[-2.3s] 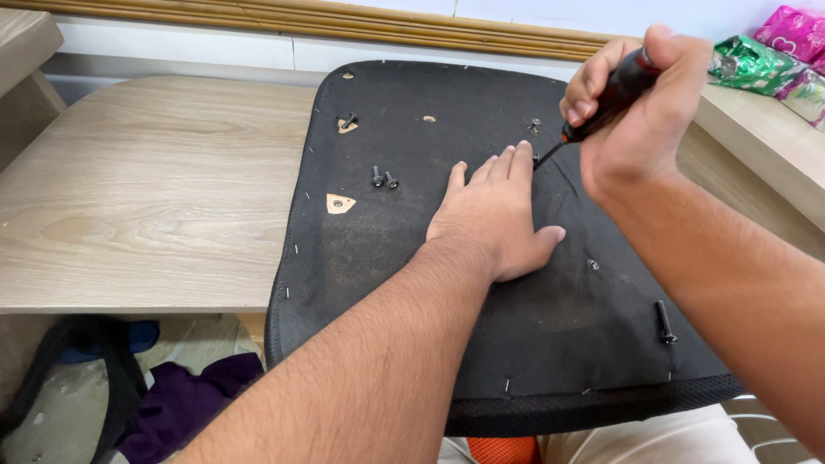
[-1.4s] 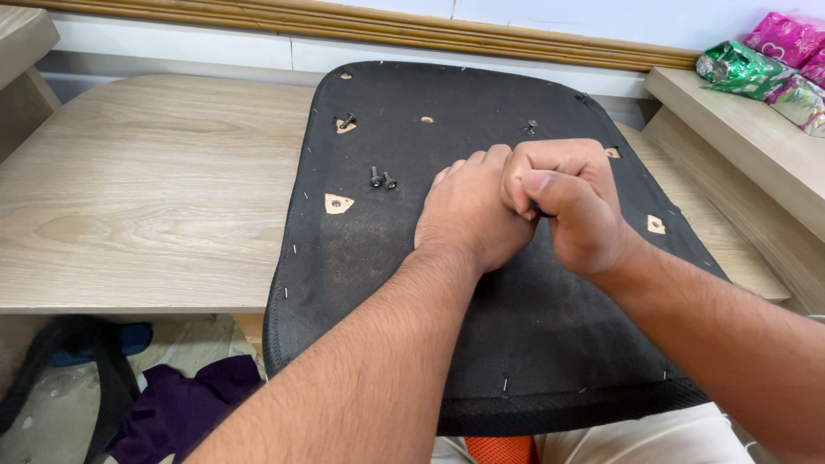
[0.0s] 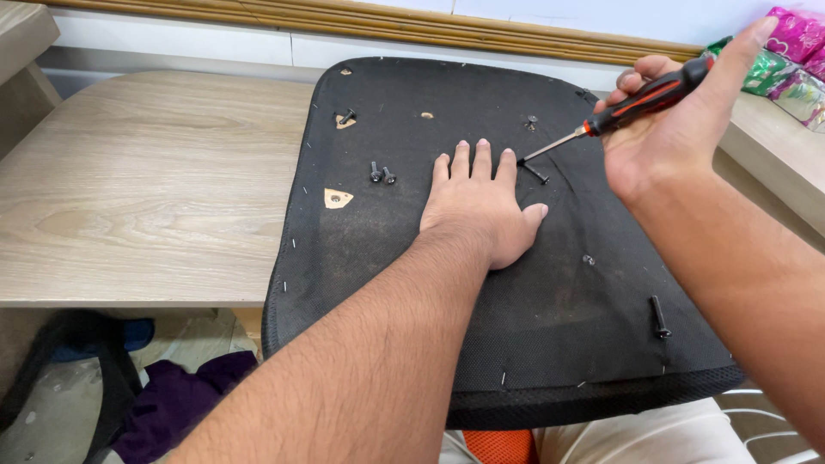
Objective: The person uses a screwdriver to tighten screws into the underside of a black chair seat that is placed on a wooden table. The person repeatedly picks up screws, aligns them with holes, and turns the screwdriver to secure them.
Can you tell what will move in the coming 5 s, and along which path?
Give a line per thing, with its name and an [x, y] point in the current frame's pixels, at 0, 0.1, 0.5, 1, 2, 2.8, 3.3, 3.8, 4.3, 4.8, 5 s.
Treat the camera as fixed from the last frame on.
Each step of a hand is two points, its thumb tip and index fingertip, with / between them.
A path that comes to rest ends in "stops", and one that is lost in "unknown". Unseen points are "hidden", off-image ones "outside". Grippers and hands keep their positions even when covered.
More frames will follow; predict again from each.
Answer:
red and black screwdriver: [616, 116] [615, 111] [605, 94] [607, 117] [601, 109] [600, 107] [603, 114] [600, 113] [596, 112] [602, 119] [601, 122]
right hand: [783, 46]/[660, 81] [781, 33]/[650, 65] [606, 78]/[595, 80] [617, 91]/[596, 113] [620, 103]/[607, 92] [605, 106]/[592, 97] [605, 102]/[594, 106] [603, 109]/[593, 106] [596, 106]/[604, 97] [590, 106]/[593, 104] [601, 105]/[595, 103]

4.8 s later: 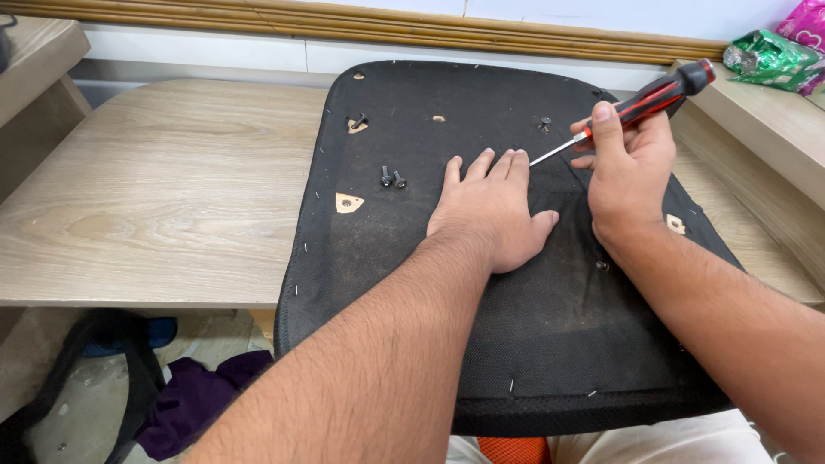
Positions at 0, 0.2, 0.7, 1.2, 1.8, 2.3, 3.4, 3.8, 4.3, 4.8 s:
red and black screwdriver: [616, 119] [616, 122] [589, 81] [592, 84] [601, 97] [602, 105] [604, 103] [603, 100] [592, 87] [594, 90]
right hand: [603, 105]/[607, 103] [615, 104]/[609, 103] [589, 74]/[600, 40] [558, 90]/[585, 74] [554, 141]/[551, 144] [551, 141]/[553, 142] [620, 90]/[613, 81] [601, 76]/[620, 75] [592, 75]/[604, 61] [596, 81]/[604, 70]

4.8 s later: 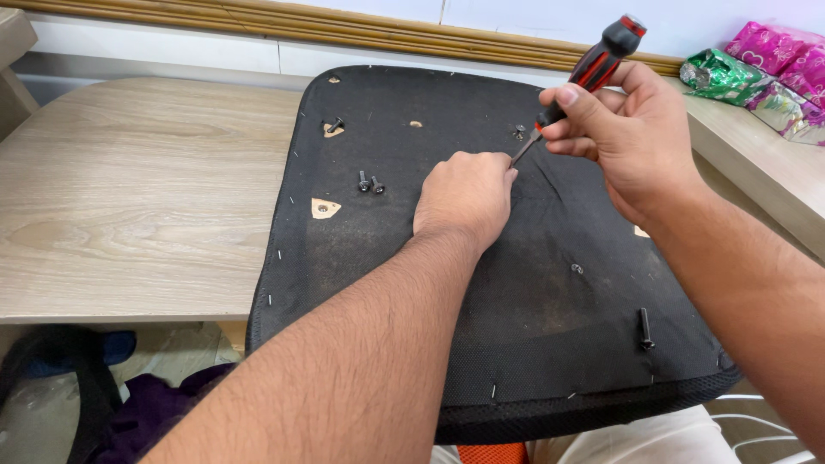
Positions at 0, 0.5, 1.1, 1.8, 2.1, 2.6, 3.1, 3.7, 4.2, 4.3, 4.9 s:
red and black screwdriver: [567, 98] [569, 100] [570, 101] [560, 95] [566, 102] [563, 101] [562, 101] [564, 104] [563, 101] [560, 103] [561, 113]
left hand: [513, 172]/[502, 184] [509, 175]/[500, 181] [502, 180]/[500, 181] [493, 185]/[498, 182] [495, 186]/[497, 182] [493, 183]/[496, 183] [500, 180]/[497, 179] stops
right hand: [569, 90]/[577, 79] [564, 101]/[570, 81] [572, 91]/[576, 71] [571, 70]/[567, 70] [564, 81]/[570, 80] [558, 86]/[561, 82] [566, 93]/[567, 80] [553, 96]/[567, 82] [571, 91]/[566, 79] [560, 92]/[565, 80] [567, 94]/[568, 72]

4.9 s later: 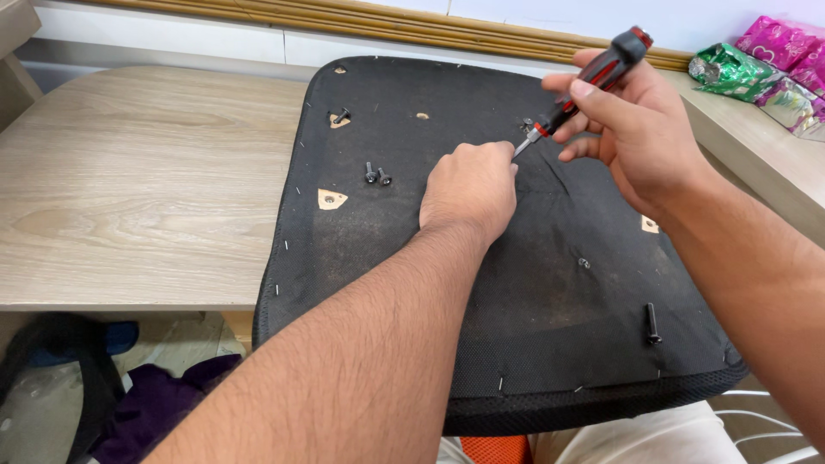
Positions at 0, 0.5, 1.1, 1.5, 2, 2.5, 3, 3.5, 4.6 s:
red and black screwdriver: [572, 106] [555, 98] [487, 99] [441, 79] [473, 138] [489, 116] [488, 127] [486, 141] [483, 136]
left hand: [512, 168]/[502, 173] [513, 156]/[506, 104] [501, 121]/[479, 103] [450, 101]/[433, 76] [464, 158]/[440, 144] [402, 174]/[413, 157] [411, 161]/[418, 171] [426, 161]/[415, 176] [428, 158]/[417, 178]
right hand: [579, 85]/[580, 63] [553, 83]/[570, 44] [509, 176]/[489, 147] [498, 186]/[485, 165] [502, 156]/[497, 128] [529, 84]/[533, 51] [534, 80]/[548, 104] [509, 98]/[518, 119] [501, 105]/[520, 103]

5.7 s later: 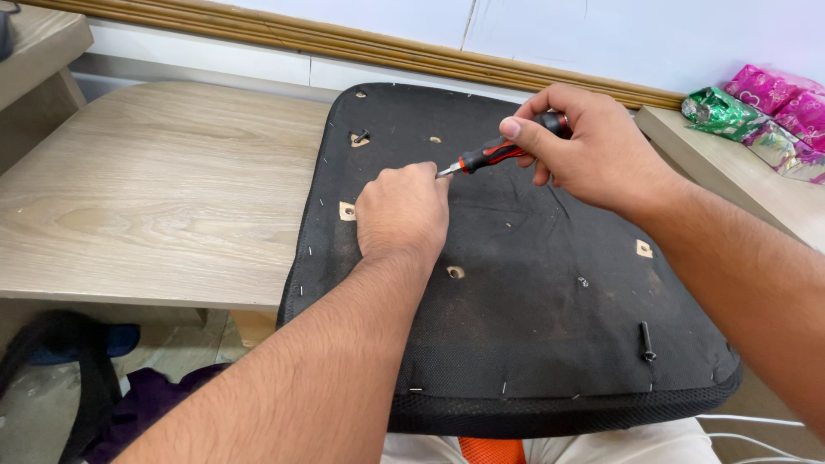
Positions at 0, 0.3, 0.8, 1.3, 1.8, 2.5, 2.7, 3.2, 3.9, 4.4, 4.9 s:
red and black screwdriver: [490, 155] [485, 155] [484, 153] [484, 158] [483, 157] [483, 159] [485, 166] [485, 166] [485, 169] [481, 174] [482, 178]
left hand: [447, 175]/[430, 194] [446, 177]/[431, 188] [438, 181]/[436, 178] [437, 181]/[435, 181] [436, 182]/[434, 183] [433, 185]/[432, 185] stops
right hand: [513, 134]/[522, 128] [505, 132]/[511, 124] [509, 132]/[517, 128] [507, 134]/[509, 118] [510, 143]/[511, 115] [519, 146]/[515, 121] [518, 144]/[518, 140] [517, 150]/[518, 141] [523, 149]/[523, 143] [511, 164]/[511, 143] [514, 167]/[513, 136]

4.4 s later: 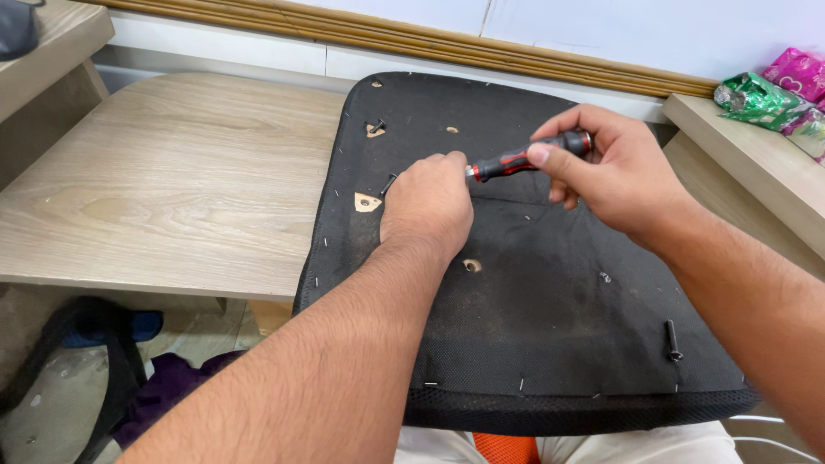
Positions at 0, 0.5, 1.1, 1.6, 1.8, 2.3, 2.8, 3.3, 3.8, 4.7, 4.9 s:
right hand: [531, 155]/[532, 134] [535, 158]/[534, 126] [534, 145]/[532, 132] [533, 136]/[529, 146] [532, 131]/[528, 152] [535, 131]/[534, 141] [541, 129]/[539, 126] [528, 144]/[534, 121] [535, 129]/[539, 144] [537, 126]/[534, 111] [541, 125]/[541, 109]

